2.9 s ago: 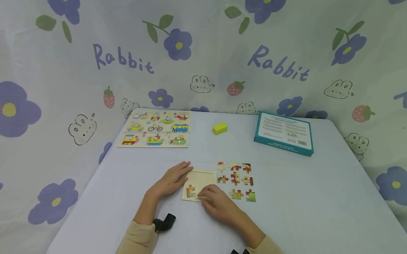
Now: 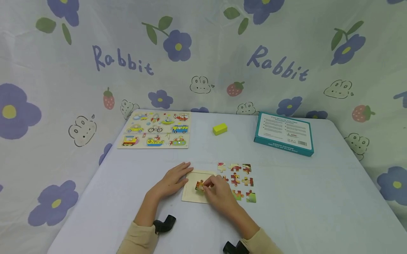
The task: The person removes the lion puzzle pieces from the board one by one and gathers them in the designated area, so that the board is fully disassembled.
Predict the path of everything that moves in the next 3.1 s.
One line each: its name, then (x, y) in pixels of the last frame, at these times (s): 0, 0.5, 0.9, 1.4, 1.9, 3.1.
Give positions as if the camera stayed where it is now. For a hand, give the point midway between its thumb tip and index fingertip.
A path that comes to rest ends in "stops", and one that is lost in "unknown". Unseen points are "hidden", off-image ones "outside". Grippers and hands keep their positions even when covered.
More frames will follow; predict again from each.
orange and green lion puzzle corner piece: (200, 186) (217, 180) (222, 180) (223, 185) (221, 191) (222, 192)
right hand: (199, 189) (217, 182) (224, 182) (223, 187) (220, 192) (221, 191)

